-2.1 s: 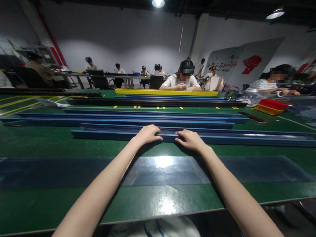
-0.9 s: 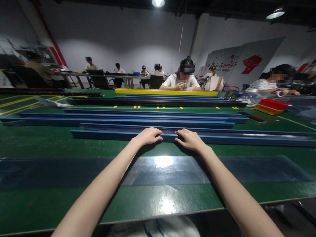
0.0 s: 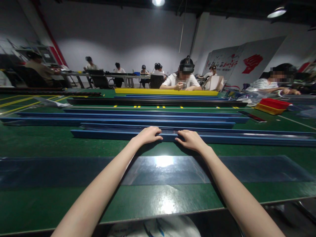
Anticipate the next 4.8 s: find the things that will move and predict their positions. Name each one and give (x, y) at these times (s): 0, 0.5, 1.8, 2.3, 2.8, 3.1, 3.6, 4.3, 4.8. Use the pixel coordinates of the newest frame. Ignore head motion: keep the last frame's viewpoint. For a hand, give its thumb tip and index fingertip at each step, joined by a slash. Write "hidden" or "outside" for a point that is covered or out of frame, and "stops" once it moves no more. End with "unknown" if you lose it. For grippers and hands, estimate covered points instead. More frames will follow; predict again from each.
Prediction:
long blue U-shaped channel: (207, 136) (208, 136) (209, 135) (211, 136) (221, 136) (221, 136) (219, 136) (225, 136) (225, 136)
right hand: (176, 139)/(178, 137) (176, 139)/(178, 137) (174, 136)/(175, 137) (177, 136)/(177, 137) (187, 136)/(187, 137) (176, 137)/(179, 136) (173, 136)/(177, 136) (181, 137)/(185, 137) (181, 137)/(185, 137)

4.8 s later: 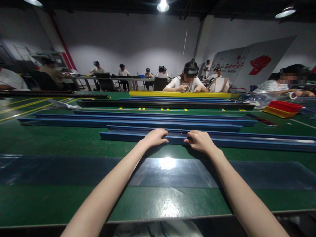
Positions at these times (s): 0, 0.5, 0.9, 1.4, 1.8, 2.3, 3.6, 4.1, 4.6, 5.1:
right hand: (186, 139)/(189, 140) (185, 140)/(189, 140) (185, 140)/(189, 140) (185, 140)/(184, 140) (180, 142)/(178, 137) (180, 141)/(178, 136) (180, 141)/(179, 138) stops

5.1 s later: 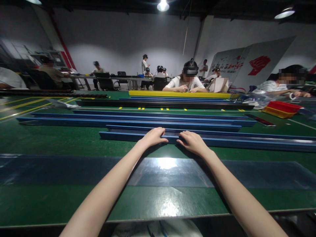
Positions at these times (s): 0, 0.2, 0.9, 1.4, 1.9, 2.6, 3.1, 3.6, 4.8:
long blue U-shaped channel: (232, 140) (232, 140) (233, 141) (237, 141) (238, 141) (244, 141) (244, 141) (244, 141) (242, 141)
left hand: (167, 141)/(163, 137) (168, 141)/(163, 137) (170, 142)/(166, 138) (170, 141)/(165, 139) (170, 141)/(165, 139) (170, 143)/(168, 140) (170, 142)/(169, 139) (170, 142)/(171, 136) (163, 143)/(163, 138)
right hand: (178, 141)/(180, 139) (177, 139)/(178, 140) (185, 139)/(186, 140) (181, 141)/(184, 140) (179, 139)/(181, 140) (186, 140)/(188, 141) (179, 143)/(178, 138) (180, 142)/(177, 136) (174, 141)/(174, 138)

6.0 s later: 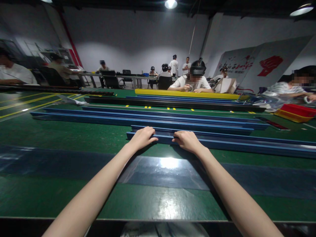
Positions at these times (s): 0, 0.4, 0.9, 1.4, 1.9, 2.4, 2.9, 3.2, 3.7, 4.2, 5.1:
left hand: (157, 139)/(153, 137) (160, 141)/(156, 139) (161, 142)/(158, 140) (161, 142)/(161, 137) stops

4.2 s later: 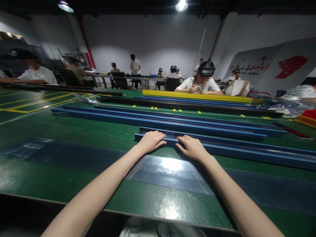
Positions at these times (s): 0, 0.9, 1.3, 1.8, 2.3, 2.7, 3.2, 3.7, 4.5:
long blue U-shaped channel: (259, 151) (259, 151) (259, 150) (257, 149) (254, 150) (252, 149) (251, 149) (252, 150) (258, 151)
left hand: (166, 143)/(165, 137) (166, 143)/(166, 137) (166, 143)/(165, 138) (160, 140)/(156, 138) (149, 132)/(147, 139) (144, 132)/(147, 136) (142, 131)/(144, 136) (141, 131)/(143, 135) (171, 131)/(170, 133)
right hand: (177, 144)/(177, 142) (177, 145)/(177, 143) (177, 144)/(177, 143) (177, 144)/(177, 142) (177, 144)/(178, 143) (177, 144)/(178, 143) (177, 144)/(178, 143) (177, 144)/(178, 143) (183, 135)/(184, 136)

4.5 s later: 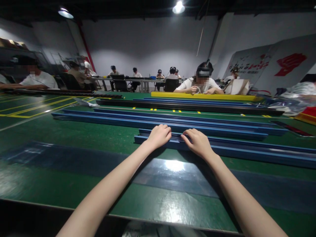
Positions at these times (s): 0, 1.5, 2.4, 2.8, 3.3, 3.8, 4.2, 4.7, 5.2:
long blue U-shaped channel: (258, 150) (252, 150) (224, 146) (207, 144) (190, 143) (176, 139) (174, 136) (175, 135) (177, 132)
left hand: (170, 132)/(169, 134) (162, 131)/(161, 135) (163, 131)/(161, 134) (159, 130)/(159, 133) (167, 132)/(165, 135) (156, 129)/(156, 130) (156, 126)/(156, 127) (155, 124)/(154, 124) (154, 122)/(153, 124)
right hand: (182, 136)/(184, 137) (198, 133)/(200, 141) (199, 132)/(199, 139) (197, 133)/(196, 140) (186, 134)/(187, 138) (198, 132)/(200, 136) (195, 132)/(197, 126) (193, 131)/(194, 127) (191, 129)/(192, 127)

